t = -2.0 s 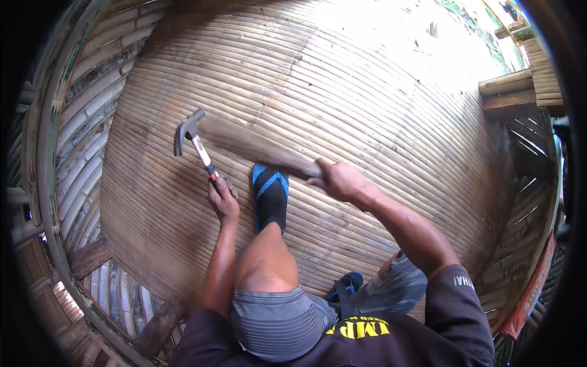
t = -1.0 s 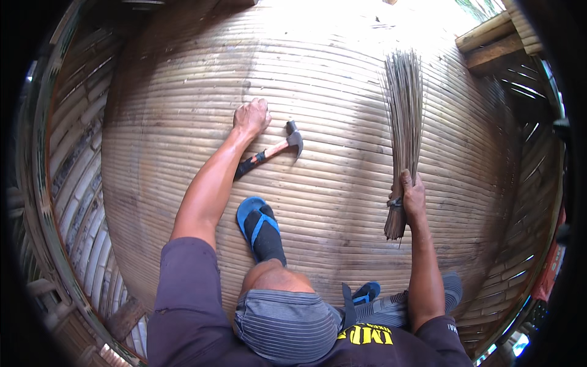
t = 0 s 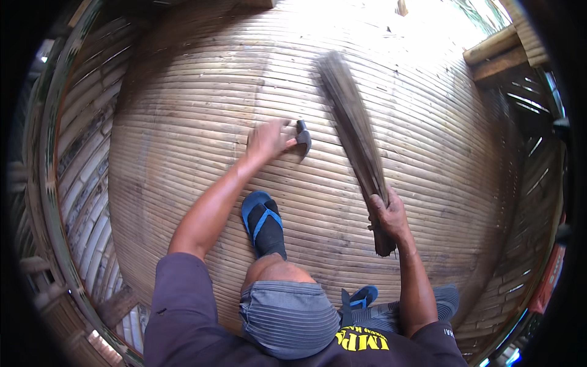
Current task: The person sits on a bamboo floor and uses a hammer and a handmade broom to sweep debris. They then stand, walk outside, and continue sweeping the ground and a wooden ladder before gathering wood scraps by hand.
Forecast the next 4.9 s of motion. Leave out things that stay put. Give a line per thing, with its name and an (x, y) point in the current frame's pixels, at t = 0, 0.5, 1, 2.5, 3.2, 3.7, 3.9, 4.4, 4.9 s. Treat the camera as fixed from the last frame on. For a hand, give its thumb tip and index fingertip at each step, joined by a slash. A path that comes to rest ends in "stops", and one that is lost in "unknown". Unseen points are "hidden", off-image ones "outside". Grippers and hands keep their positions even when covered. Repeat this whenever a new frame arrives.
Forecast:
claw hammer with black grip: (278, 147) (220, 188) (245, 97) (209, 177) stops
handmade stick broom: (360, 151) (343, 92) (398, 133) (210, 168) (238, 165) (247, 167) (247, 164) (223, 166) (259, 168)
thin loose broom sticks: hidden hidden (270, 155) (288, 155) (255, 151) (293, 138) (314, 150) (312, 155) (303, 137)
left hand: (286, 138)/(280, 119) (222, 208)/(216, 205) (250, 110)/(246, 108) (225, 178)/(234, 171) (246, 181)/(243, 170) (253, 181)/(265, 179) (253, 177)/(264, 172) (248, 176)/(253, 172) (258, 180)/(273, 183)
right hand: (371, 196)/(372, 192) (354, 120)/(365, 125) (399, 153)/(396, 162) (287, 161)/(293, 153) (262, 193)/(268, 188) (303, 171)/(296, 172) (316, 158)/(311, 163) (309, 174)/(305, 171) (284, 156)/(282, 156)

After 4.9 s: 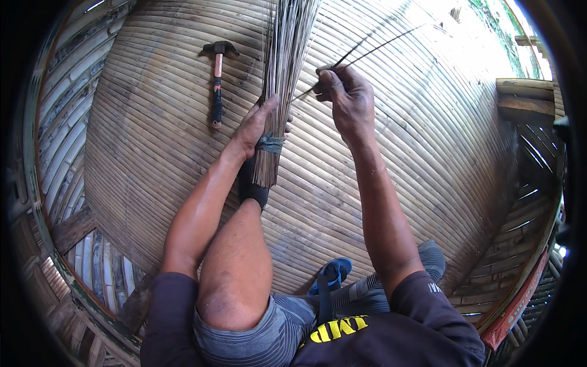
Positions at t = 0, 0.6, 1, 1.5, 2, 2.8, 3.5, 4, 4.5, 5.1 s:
claw hammer with black grip: (217, 81) (217, 81) (217, 81) (217, 81) (217, 81) (217, 81) (217, 81) (213, 78) (204, 102) (148, 12)
handmade stick broom: (280, 84) (285, 95) (278, 96) (275, 97) (274, 97) (282, 99) (431, 46) (422, 33) (192, 70) (235, 16)
thin loose broom sticks: (353, 60) (340, 51) (342, 67) (296, 87) (287, 93) (297, 93) hidden hidden hidden hidden
left hand: (276, 95)/(288, 108) (268, 105)/(285, 119) (263, 110)/(281, 124) (260, 114)/(277, 124) (259, 115)/(276, 121) (270, 115)/(279, 116) (251, 107)/(247, 101) (221, 111)/(208, 102) (218, 127)/(211, 127) (161, 37)/(162, 42)
right hand: (324, 72)/(319, 73) (311, 74)/(313, 79) (311, 79)/(313, 82) (276, 117)/(286, 117) (271, 131)/(277, 135) (276, 140)/(283, 139) (346, 46)/(361, 31) (350, 52)/(364, 42) (225, 99)/(239, 74) (259, 37)/(280, 30)

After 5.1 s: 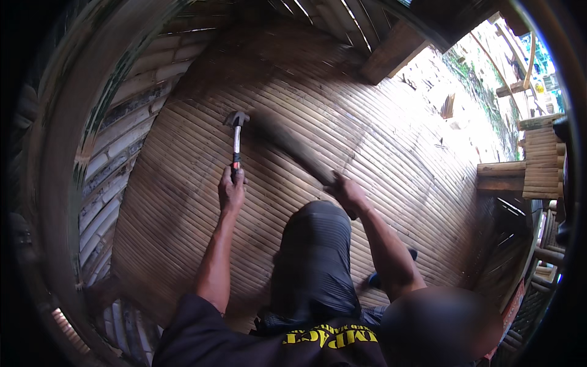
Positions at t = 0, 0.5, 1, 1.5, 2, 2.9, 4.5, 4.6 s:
claw hammer with black grip: (237, 149) (226, 140) (191, 224) (195, 228) (189, 151) (188, 141) (231, 123) (232, 124)
handmade stick broom: (303, 158) (331, 137) (229, 171) (311, 109) (322, 103) (250, 94) (314, 108) (309, 110)
left hand: (241, 169)/(240, 171) (234, 152)/(229, 155) (210, 232)/(214, 235) (210, 240)/(215, 243) (198, 173)/(199, 182) (200, 160)/(204, 165) (233, 145)/(231, 154) (234, 145)/(232, 155)
right hand: (328, 190)/(338, 178) (324, 176)/(329, 173) (270, 203)/(265, 178) (301, 138)/(309, 130) (309, 134)/(319, 129) (249, 101)/(260, 97) (295, 103)/(303, 107) (293, 108)/(300, 112)

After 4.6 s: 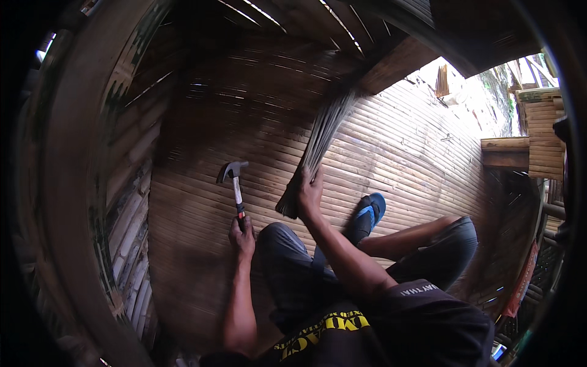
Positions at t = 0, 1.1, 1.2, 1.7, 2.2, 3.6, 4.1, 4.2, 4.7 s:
claw hammer with black grip: (238, 197) (238, 211) (240, 209) (239, 214) (238, 217) (288, 201) (325, 187) (359, 172) (365, 156)
handmade stick broom: (315, 151) (315, 125) (310, 133) (311, 89) (298, 101) (365, 191) (409, 180) (380, 206) (462, 192)
left hand: (247, 215)/(248, 223) (245, 228)/(246, 235) (246, 227)/(247, 235) (246, 231)/(246, 239) (245, 234)/(246, 242) (293, 224)/(287, 224) (340, 214)/(326, 202) (368, 207)/(353, 191) (365, 172)/(357, 173)
right hand: (297, 157)/(303, 153) (308, 119)/(308, 119) (304, 126)/(302, 125) (308, 100)/(305, 101) (293, 113)/(295, 112) (377, 212)/(378, 206) (423, 212)/(422, 205) (409, 222)/(411, 211) (457, 216)/(463, 213)

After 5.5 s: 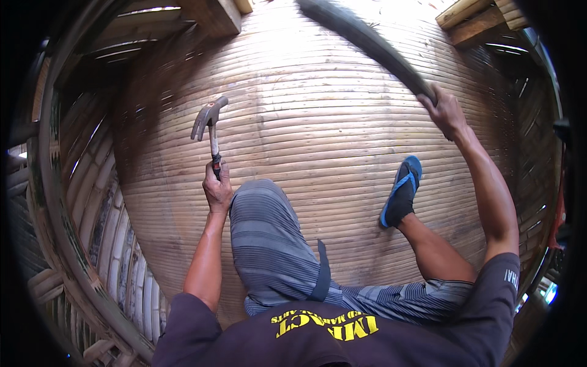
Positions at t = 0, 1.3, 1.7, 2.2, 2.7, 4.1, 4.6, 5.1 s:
claw hammer with black grip: (215, 147) (195, 152) (210, 162) (268, 104) (277, 77) (247, 100) (254, 87) (213, 73)
handmade stick broom: (387, 57) (299, 96) (349, 29) (404, 99) (458, 83) (321, 37) (423, 59) (364, 57)
left hand: (224, 161)/(221, 164) (205, 170)/(212, 174) (219, 180)/(221, 185) (269, 129)/(264, 129) (295, 91)/(288, 94) (255, 108)/(251, 119) (259, 105)/(252, 115) (224, 96)/(224, 98)
right hand: (414, 100)/(424, 93) (336, 109)/(353, 100) (365, 58)/(378, 61) (441, 144)/(447, 135) (457, 108)/(455, 114) (376, 48)/(382, 45) (390, 63)/(392, 74) (299, 56)/(300, 73)

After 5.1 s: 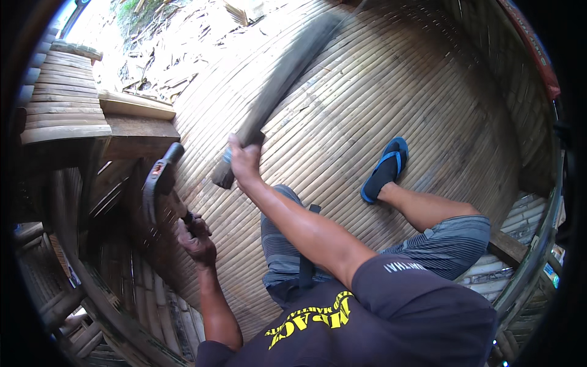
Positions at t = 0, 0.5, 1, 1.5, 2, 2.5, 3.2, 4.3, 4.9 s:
claw hammer with black grip: (180, 207) (213, 162) (240, 85) (263, 75) (225, 78) (241, 13) outside (180, 2) (181, 1)
handmade stick broom: (271, 96) (293, 115) (353, 112) (360, 108) (366, 62) (328, 17) (327, 26) (202, 92) (193, 101)
left hand: (196, 217)/(198, 214) (220, 188)/(220, 188) (272, 81)/(269, 80) (266, 96)/(263, 104) (237, 95)/(239, 107) (247, 27)/(250, 43) outside/(240, 0) (188, 7)/(192, 16) (191, 8)/(193, 17)
right hand: (225, 140)/(238, 145) (254, 149)/(259, 154) (323, 136)/(333, 138) (329, 115)/(354, 121) (334, 63)/(357, 74) (304, 27)/(324, 31) (319, 41)/(328, 36) (209, 111)/(226, 89) (233, 109)/(239, 96)

